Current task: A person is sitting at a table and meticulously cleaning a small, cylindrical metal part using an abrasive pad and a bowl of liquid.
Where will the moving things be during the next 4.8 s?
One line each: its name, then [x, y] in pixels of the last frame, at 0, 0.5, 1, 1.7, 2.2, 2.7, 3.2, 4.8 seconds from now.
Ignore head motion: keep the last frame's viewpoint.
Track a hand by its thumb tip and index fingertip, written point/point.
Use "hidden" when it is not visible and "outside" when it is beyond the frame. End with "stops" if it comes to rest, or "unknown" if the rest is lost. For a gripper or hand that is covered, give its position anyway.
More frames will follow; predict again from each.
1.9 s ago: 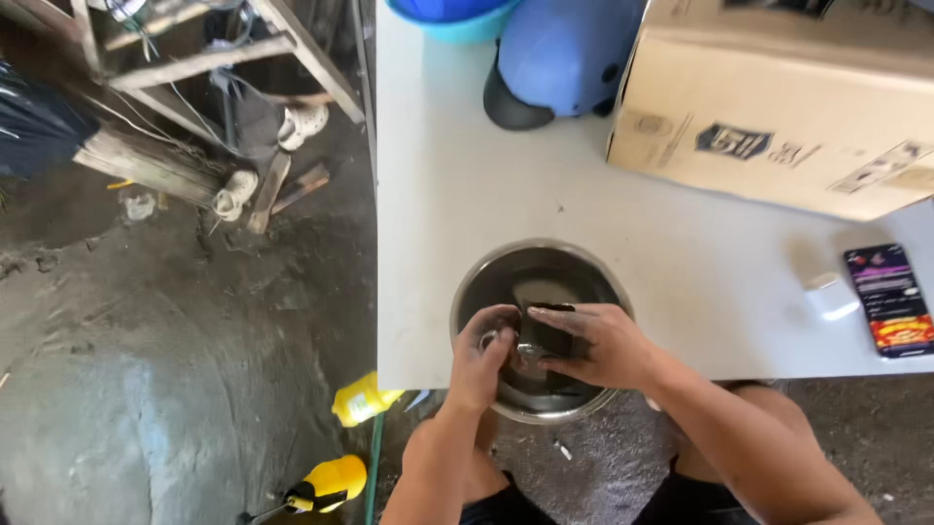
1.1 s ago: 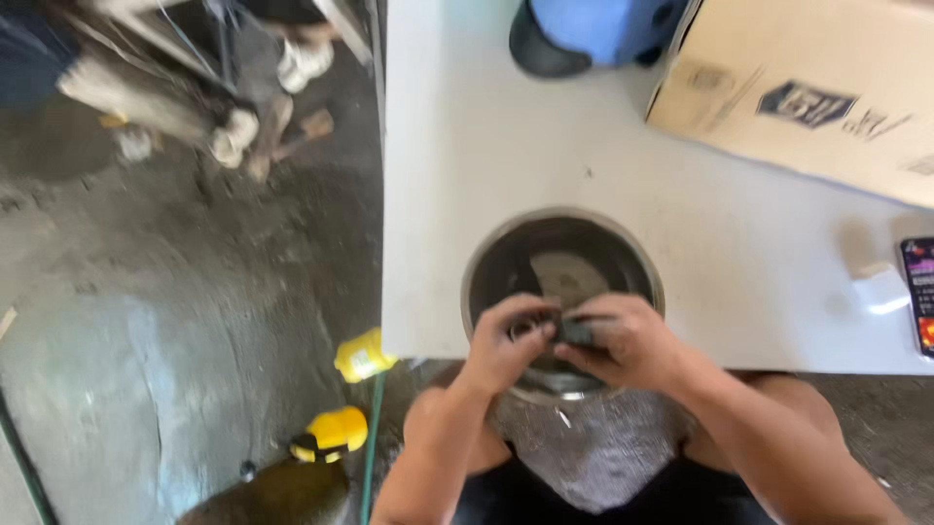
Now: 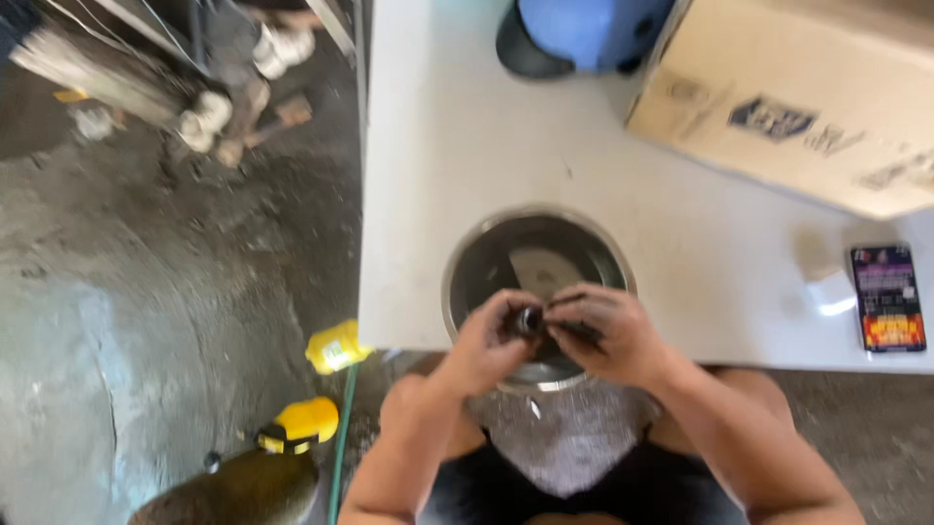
cylindrical metal part: [525, 319] [521, 322] [523, 328] [522, 318] [526, 317] [524, 321] [518, 318] [530, 342]
dark abrasive pad: [572, 327] [559, 329] [557, 327] [556, 314] [556, 320] [554, 321] [561, 317] [567, 388]
left hand: [534, 350]/[540, 313] [540, 345]/[535, 302] [512, 320]/[526, 327] [527, 324]/[524, 321] [527, 323]/[527, 316] [528, 326]/[520, 320] [530, 338]/[518, 308] [535, 372]/[543, 338]
right hand: [550, 333]/[550, 326] [544, 337]/[542, 337] [545, 342]/[543, 338] [543, 331]/[541, 329] [545, 338]/[547, 333] [542, 337]/[544, 336] [547, 335]/[553, 329] [576, 445]/[529, 404]

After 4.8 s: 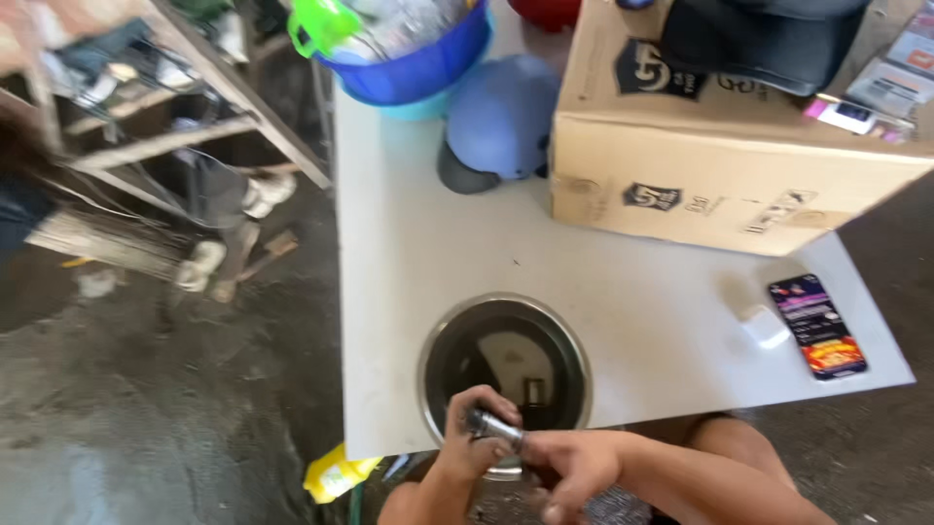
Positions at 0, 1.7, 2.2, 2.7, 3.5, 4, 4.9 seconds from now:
cylindrical metal part: [496, 429] [500, 456] [491, 412] [478, 397] [496, 397] [487, 412] [494, 447]
dark abrasive pad: [537, 470] [554, 510] hidden hidden [527, 441] [533, 465] hidden
left hand: [501, 457]/[510, 424] [528, 438]/[577, 425] [534, 422]/[545, 438] [499, 413]/[521, 417] [529, 396]/[538, 403] [518, 420]/[536, 431] [513, 498]/[540, 487]
right hand: outside/[508, 493] [564, 518]/[546, 482] [549, 470]/[532, 442] [526, 456]/[522, 436] [538, 452]/[532, 443] [534, 474]/[516, 428] [548, 518]/[543, 491]

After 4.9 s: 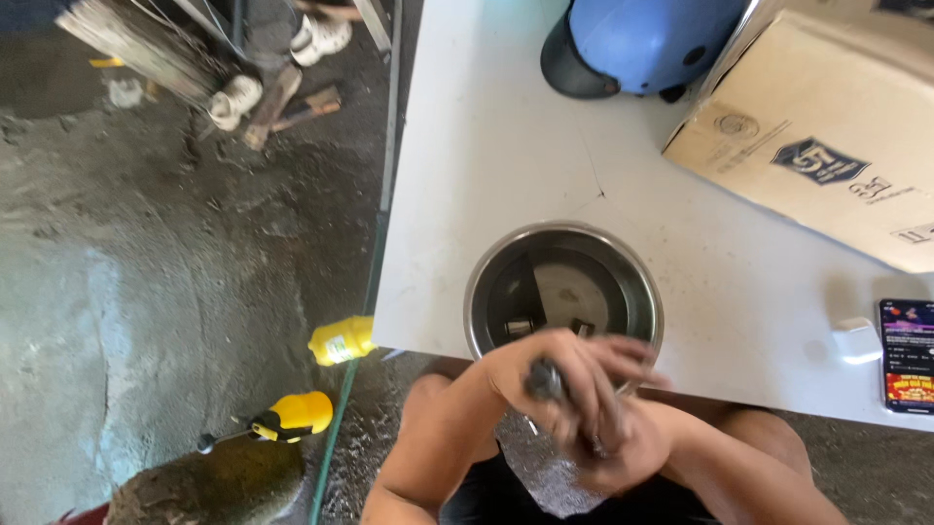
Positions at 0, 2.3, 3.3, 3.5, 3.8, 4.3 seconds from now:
cylindrical metal part: [550, 384] [568, 331] [580, 426] [588, 393] [564, 388] [538, 416]
dark abrasive pad: hidden [591, 377] [589, 421] [589, 432] [588, 450] hidden
left hand: [564, 442]/[591, 437] [614, 341]/[617, 337] [619, 397]/[631, 408] [601, 435]/[634, 422] [604, 448]/[635, 435] [549, 474]/[592, 471]
right hand: [566, 453]/[568, 428] [588, 381]/[599, 378] [612, 469]/[687, 436] [569, 440]/[556, 428] [574, 437]/[561, 357] [566, 412]/[551, 357]

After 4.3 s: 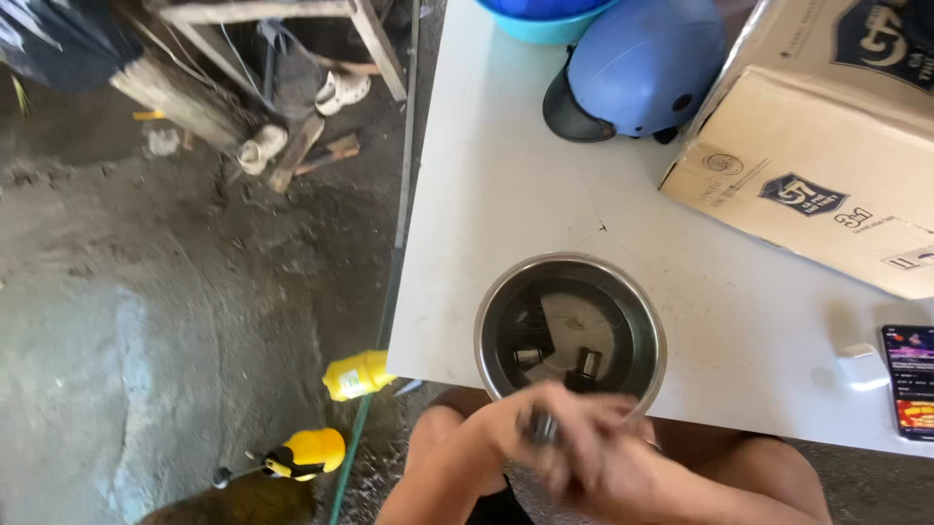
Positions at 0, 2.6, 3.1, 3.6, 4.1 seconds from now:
cylindrical metal part: [541, 429] [570, 389] [547, 320] [546, 324] [542, 329]
left hand: [552, 482]/[594, 481] [585, 432]/[616, 395] [546, 325]/[557, 316] [545, 345]/[553, 314] [559, 351]/[563, 322]
right hand: [571, 433]/[555, 379] [569, 447]/[572, 450] [547, 320]/[569, 330] [565, 343]/[573, 342] [566, 378]/[548, 376]

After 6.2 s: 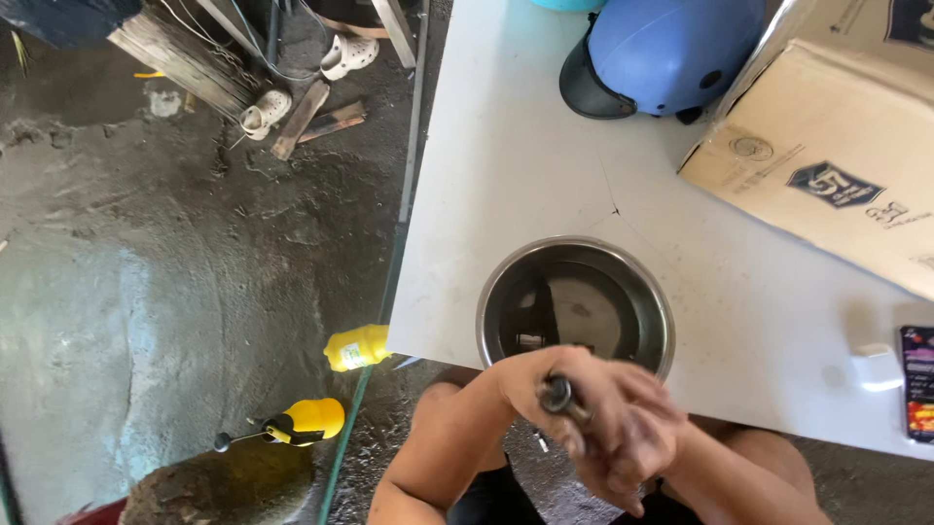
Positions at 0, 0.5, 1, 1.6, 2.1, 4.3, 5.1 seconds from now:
cylindrical metal part: [563, 400] [561, 346] [541, 367] [551, 406] [553, 389] [557, 426] [587, 350]
dark abrasive pad: [578, 388] [577, 407] hidden hidden hidden hidden [585, 393]
left hand: [606, 385]/[646, 352] [596, 359]/[595, 378] [561, 395]/[575, 408] [602, 391]/[594, 400] [558, 432]/[592, 428] [562, 481]/[580, 474] [612, 357]/[617, 373]
right hand: [596, 478]/[643, 442] [580, 444]/[579, 437] [575, 455]/[578, 454] [583, 474]/[556, 441] [560, 446]/[564, 445] [584, 473]/[577, 435] [579, 422]/[588, 410]

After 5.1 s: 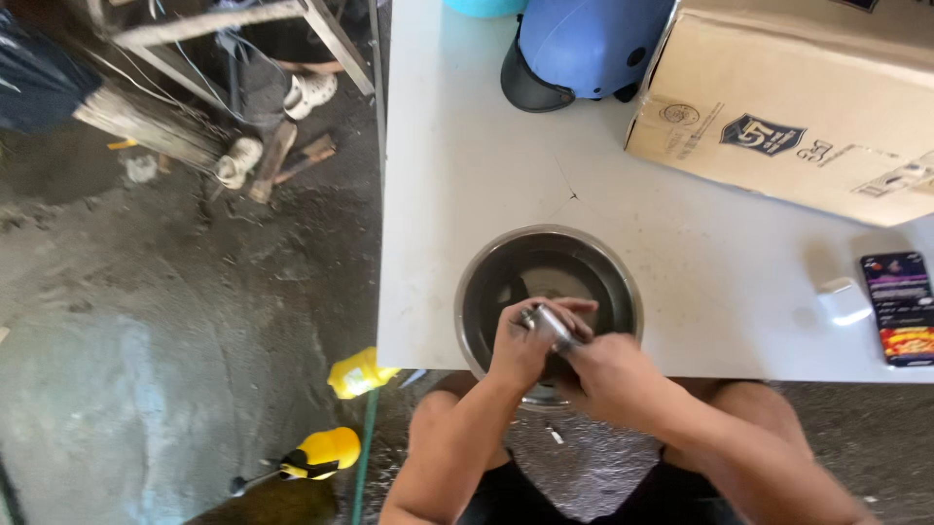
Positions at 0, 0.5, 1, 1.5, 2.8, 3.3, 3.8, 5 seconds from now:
cylindrical metal part: [552, 327] [549, 338] [523, 396] [538, 336] [531, 339] [547, 321] [542, 319] [523, 328]
dark abrasive pad: [563, 370] [583, 376] [571, 378] [560, 379] [559, 386] [562, 357] [563, 365] [548, 369]
left hand: [575, 330]/[582, 344] [567, 367]/[594, 355] [540, 446]/[596, 434] [571, 336]/[587, 344] [575, 351]/[582, 357] [565, 321]/[580, 328] [559, 352]/[578, 338] [574, 351]/[597, 345]
right hand: [561, 400]/[569, 386] [575, 414]/[591, 418] [575, 477]/[523, 432] [548, 402]/[549, 392] [557, 416]/[555, 407] [558, 366]/[568, 357] [565, 379]/[561, 366] [548, 383]/[528, 343]

